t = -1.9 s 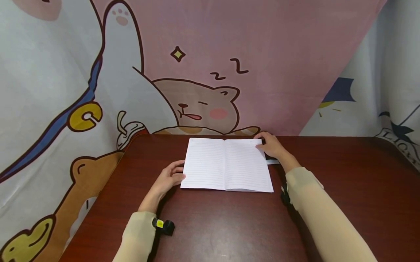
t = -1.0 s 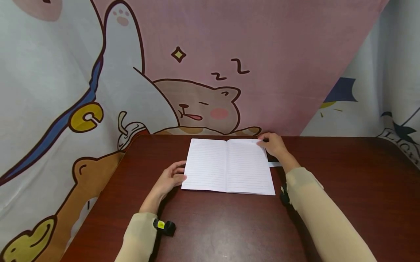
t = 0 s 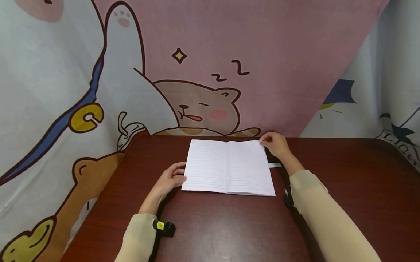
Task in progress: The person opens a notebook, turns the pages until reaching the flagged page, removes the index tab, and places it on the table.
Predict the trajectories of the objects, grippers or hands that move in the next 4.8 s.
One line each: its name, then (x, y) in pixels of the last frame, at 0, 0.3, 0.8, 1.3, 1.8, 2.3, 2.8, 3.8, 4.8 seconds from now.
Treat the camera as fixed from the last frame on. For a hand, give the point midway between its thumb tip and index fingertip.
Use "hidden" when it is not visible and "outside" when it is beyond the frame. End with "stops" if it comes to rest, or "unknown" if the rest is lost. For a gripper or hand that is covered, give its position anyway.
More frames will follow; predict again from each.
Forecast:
right hand: (266, 142) (265, 142) (262, 141) (263, 142) (262, 142) (259, 142) (254, 146) (249, 150) (245, 151)

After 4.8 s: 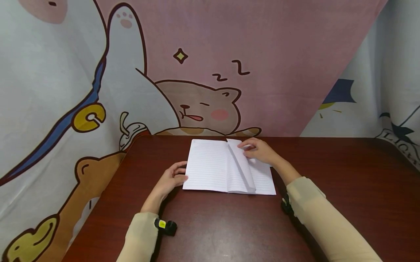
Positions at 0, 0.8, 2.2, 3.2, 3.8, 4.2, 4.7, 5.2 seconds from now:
right hand: (246, 151) (244, 150) (241, 152) (237, 154) (232, 155) (229, 158) stops

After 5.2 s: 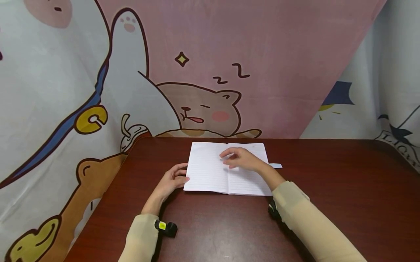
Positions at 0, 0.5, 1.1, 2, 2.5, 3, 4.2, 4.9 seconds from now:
right hand: (226, 160) (228, 157) (231, 154) (237, 149) (242, 146) (247, 143) (259, 137) (263, 143)

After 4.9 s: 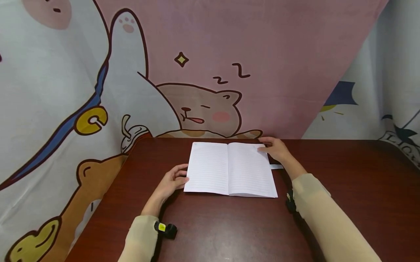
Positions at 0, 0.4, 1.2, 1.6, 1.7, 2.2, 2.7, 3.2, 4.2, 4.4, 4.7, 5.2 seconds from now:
right hand: (264, 144) (265, 146) (264, 146) (265, 147) (265, 147) (265, 147) (267, 145) (266, 144) (260, 143) (258, 143) (256, 144) (253, 145)

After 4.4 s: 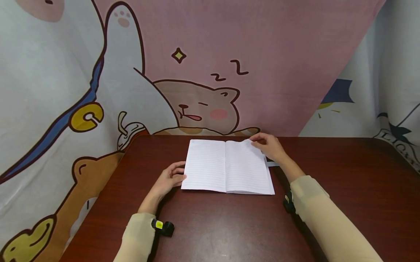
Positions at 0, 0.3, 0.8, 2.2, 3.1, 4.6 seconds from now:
right hand: (256, 141) (253, 142) (250, 143) (244, 151) (241, 153) (232, 153)

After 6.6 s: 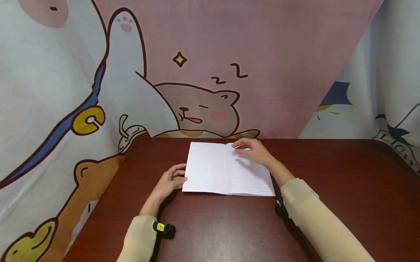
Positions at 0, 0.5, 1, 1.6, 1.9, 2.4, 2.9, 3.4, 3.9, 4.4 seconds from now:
right hand: (239, 149) (245, 147) (250, 146) (253, 145) (256, 145) (261, 145) (263, 148) stops

